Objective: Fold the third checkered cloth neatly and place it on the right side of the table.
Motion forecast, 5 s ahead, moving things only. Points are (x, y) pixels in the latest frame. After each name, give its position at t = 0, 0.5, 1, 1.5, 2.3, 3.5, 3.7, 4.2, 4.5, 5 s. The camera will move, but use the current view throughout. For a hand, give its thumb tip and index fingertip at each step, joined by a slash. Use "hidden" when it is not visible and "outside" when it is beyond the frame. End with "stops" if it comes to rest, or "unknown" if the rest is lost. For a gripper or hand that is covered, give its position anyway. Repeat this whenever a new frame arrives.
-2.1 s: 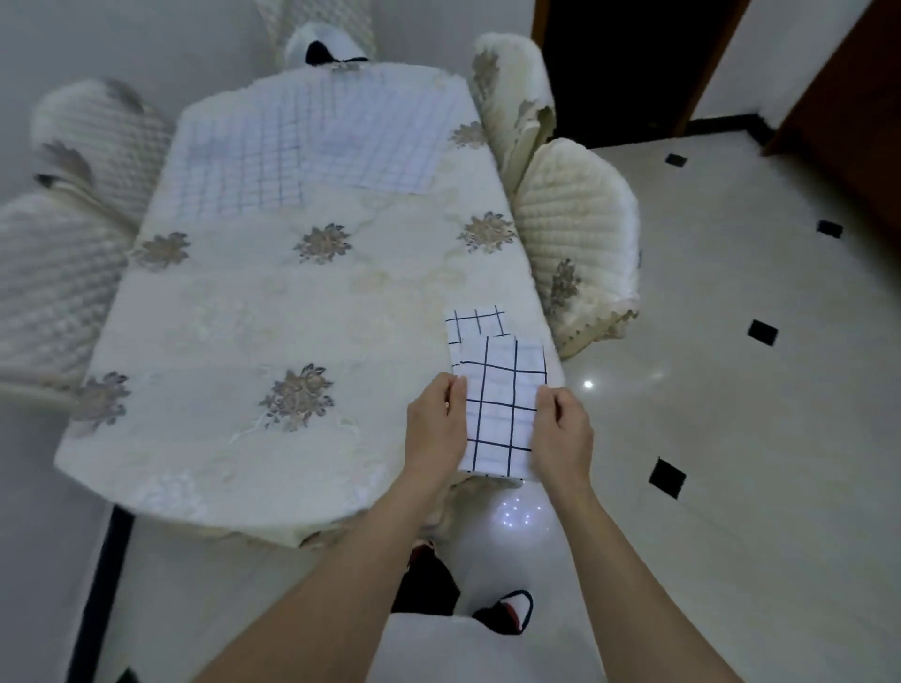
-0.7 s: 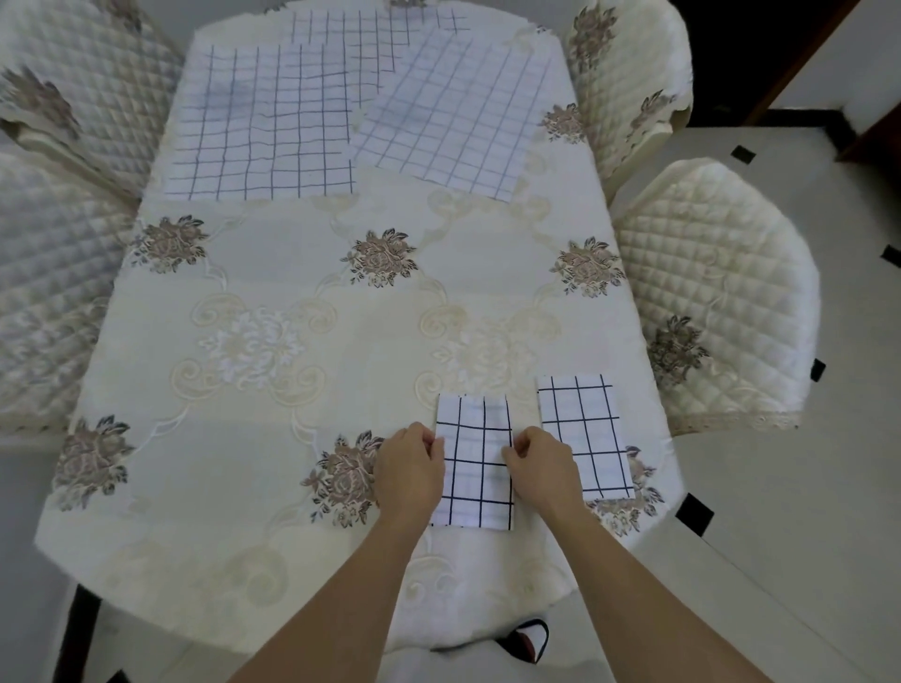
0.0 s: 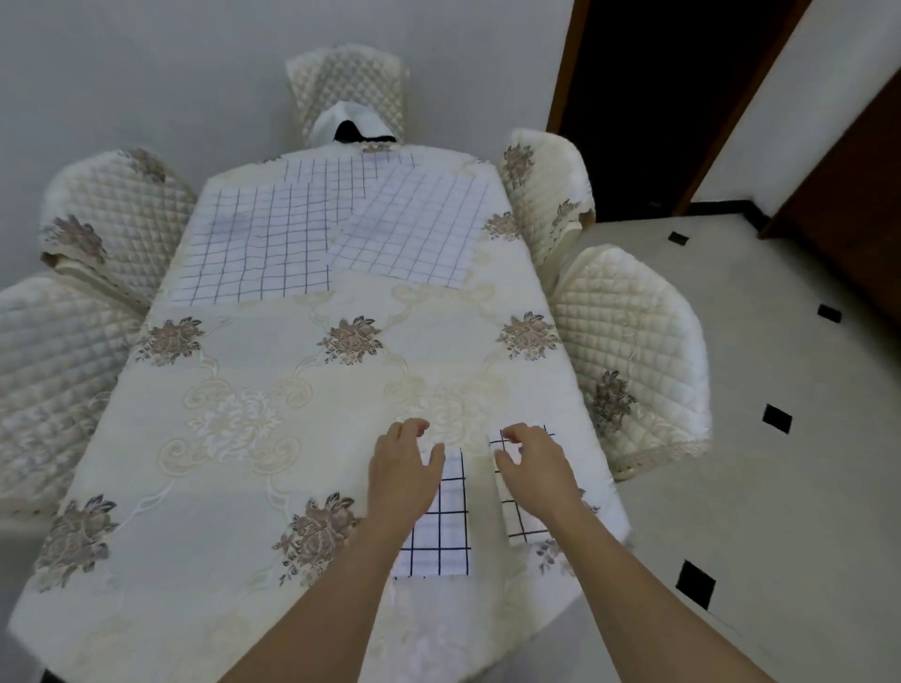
left hand: (436, 448)/(425, 430) (634, 353)/(613, 304) outside/(877, 377) outside outside (801, 137)/(779, 125) (746, 125)/(724, 116) (619, 83)/(598, 86) (560, 88)/(540, 90) (471, 111)/(453, 113)
right hand: (499, 451)/(502, 436) (658, 359)/(672, 313) outside outside outside (819, 147)/(810, 132) (760, 128)/(749, 113) (629, 88)/(618, 76) (571, 92)/(559, 83) (482, 93)/(464, 88)

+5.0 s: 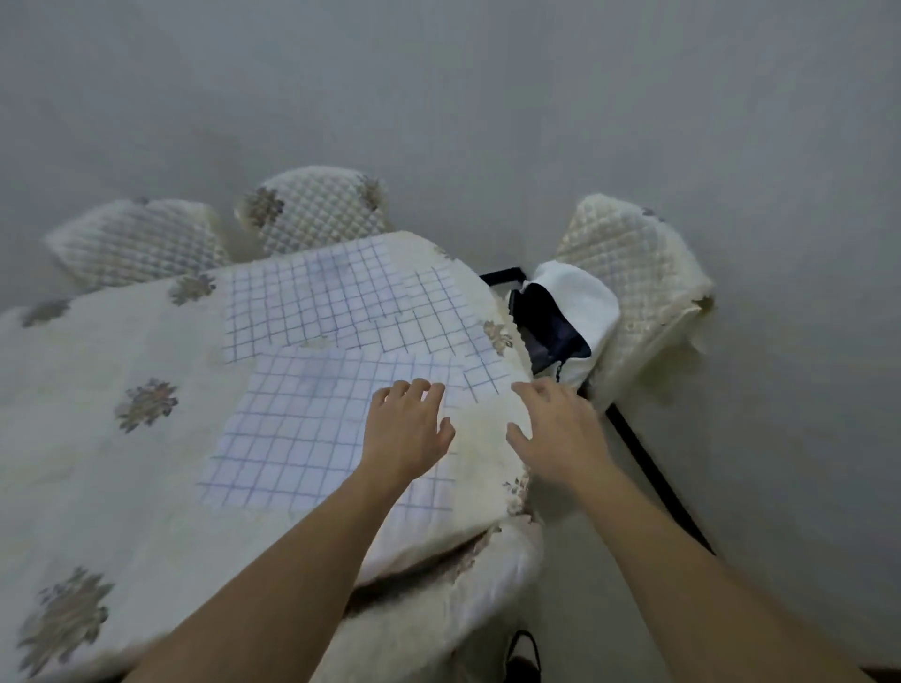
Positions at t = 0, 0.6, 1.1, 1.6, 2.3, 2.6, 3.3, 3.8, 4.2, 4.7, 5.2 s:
white checkered cloth: (331, 430) (331, 430) (331, 430) (335, 428) (333, 429) (328, 427) (355, 463) (358, 494) (359, 480) stops
left hand: (445, 419)/(434, 392) (291, 465)/(277, 444) (299, 526)/(311, 481) (302, 523)/(312, 490) (282, 500)/(300, 483) (272, 503)/(291, 486) (273, 568)/(300, 559) (276, 569)/(266, 603) (251, 477)/(242, 497) (261, 481)/(255, 470) (306, 495)/(294, 466)
right hand: (512, 425)/(518, 391) (367, 432)/(359, 402) (338, 504)/(349, 471) (328, 521)/(335, 487) (335, 510)/(339, 481) (378, 501)/(370, 488) (442, 509)/(433, 510) (447, 486)/(439, 489) (402, 416)/(403, 421) (399, 423)/(393, 410) (411, 408)/(409, 392)

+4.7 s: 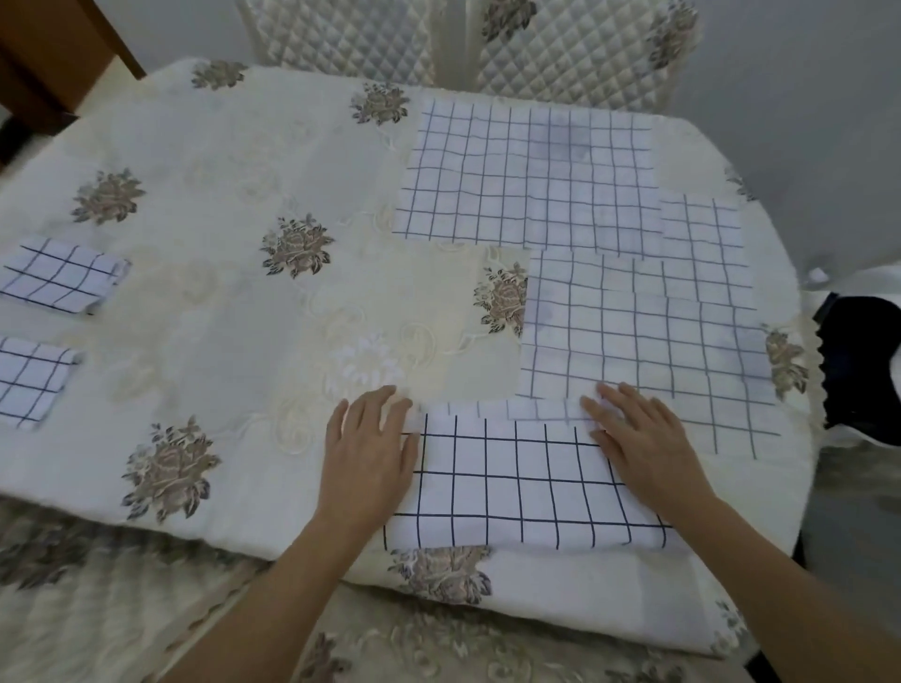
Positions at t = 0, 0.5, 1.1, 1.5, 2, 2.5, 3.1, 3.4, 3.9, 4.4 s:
white checkered cloth: (518, 477) (514, 477) (497, 463) (500, 452) (495, 445) (490, 442) (483, 440) (490, 445) (496, 450) (496, 450)
left hand: (409, 435)/(403, 409) (454, 475)/(448, 424) (441, 458)/(428, 410) (491, 429)/(479, 390) (591, 414)/(597, 375) (590, 411)/(596, 369) (550, 436)/(553, 392) (549, 437)/(556, 392) (498, 469)/(480, 414) (482, 468)/(460, 411)
right hand: (599, 433)/(591, 403) (631, 426)/(631, 397) (656, 523)/(664, 476) (668, 470)/(683, 439) (657, 397)/(664, 385) (638, 372)/(639, 370) (610, 403)/(614, 385) (489, 564)/(483, 521) (521, 481)/(530, 433) (580, 433)/(603, 385)

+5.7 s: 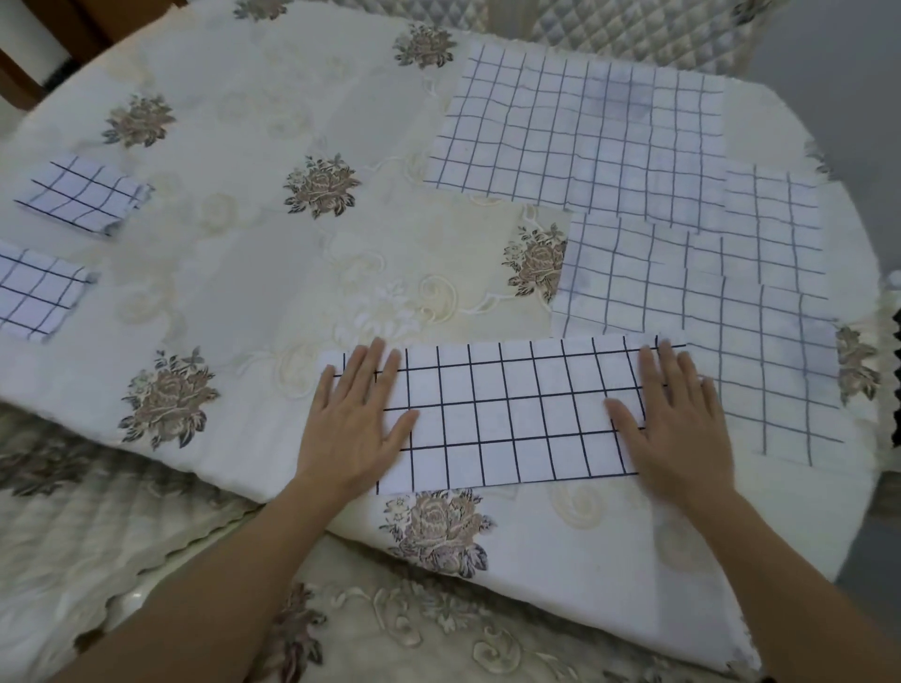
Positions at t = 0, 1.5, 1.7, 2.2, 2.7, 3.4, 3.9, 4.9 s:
white checkered cloth: (507, 414) (534, 435) (545, 430) (551, 426) (604, 432) (480, 441) (481, 425) (476, 418)
left hand: (410, 410)/(390, 352) (685, 396)/(714, 394) (689, 399)/(715, 397) (690, 399)/(712, 396) (773, 379)/(773, 376) (579, 363)/(584, 360) (434, 372)/(460, 378) (380, 382)/(399, 383)
right hand: (616, 404)/(652, 352) (719, 418)/(742, 416) (711, 408)/(729, 415) (698, 408)/(710, 424) (772, 416)/(786, 400) (605, 447)/(601, 428) (459, 477)/(466, 453) (409, 493)/(409, 488)

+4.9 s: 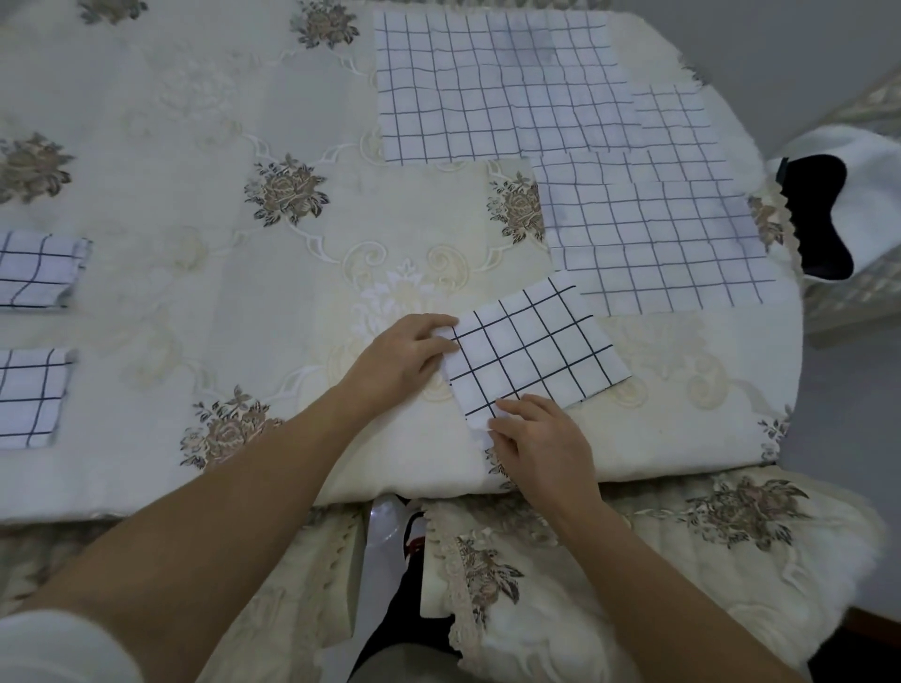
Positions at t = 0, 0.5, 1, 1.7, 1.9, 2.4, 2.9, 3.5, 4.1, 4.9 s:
white checkered cloth: (532, 353) (540, 354) (536, 355) (533, 355) (525, 356) (530, 356) (533, 354) (553, 353) (529, 374) (540, 367)
left hand: (437, 354)/(450, 350) (473, 362)/(478, 348) (521, 359)/(499, 322) (521, 367)/(481, 323) (513, 365)/(481, 324) (512, 367)/(481, 323) (517, 365)/(481, 322) (513, 347)/(492, 302) (584, 311)/(602, 308) (604, 326)/(617, 322)
right hand: (498, 436)/(495, 433) (499, 448)/(494, 432) (566, 350)/(560, 324) (547, 335)/(562, 282) (523, 372)/(523, 324) (514, 345)/(512, 293) (553, 330)/(569, 277) (621, 322)/(641, 281) (618, 350)/(625, 350) (616, 347)/(634, 354)

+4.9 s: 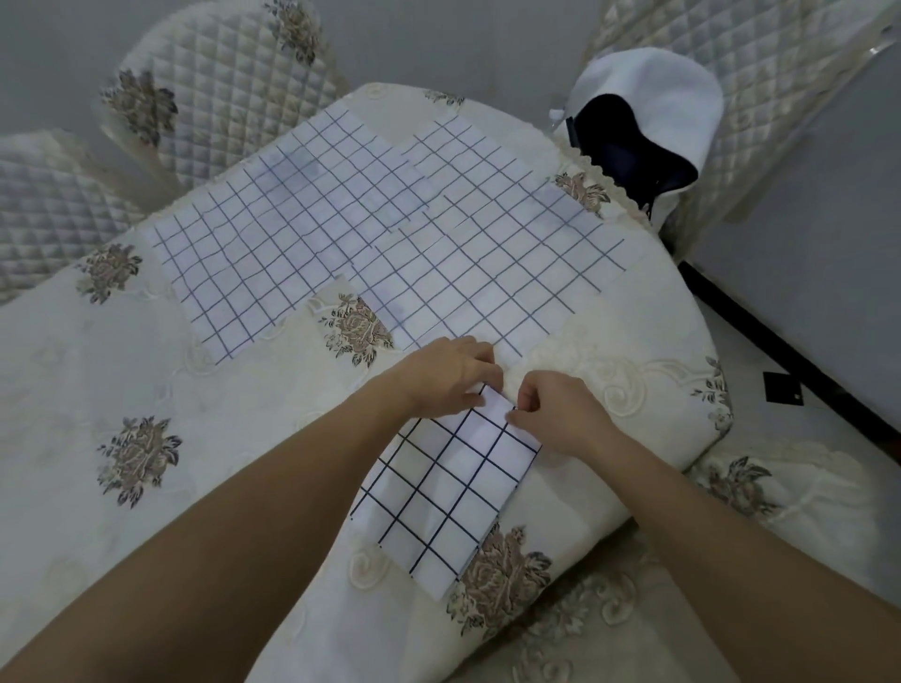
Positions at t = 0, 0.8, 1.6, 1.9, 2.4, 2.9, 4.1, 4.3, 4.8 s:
white checkered cloth: (448, 486) (487, 424) (476, 429) (471, 430) (470, 435) (467, 435) (476, 437) (476, 438) (476, 445)
left hand: (485, 401)/(497, 387) (475, 350)/(488, 344) (439, 446)/(445, 437) (450, 483)/(453, 471) (471, 539)/(476, 493) (468, 543)/(473, 491) (472, 467)/(441, 416) stops
right hand: (508, 416)/(526, 415) (538, 366)/(541, 394) (529, 483)/(510, 438) (523, 482)/(505, 453) (504, 480)/(497, 459) (506, 488)/(497, 458) (490, 446)/(489, 381) (492, 429)/(501, 362) (450, 437)/(441, 372)

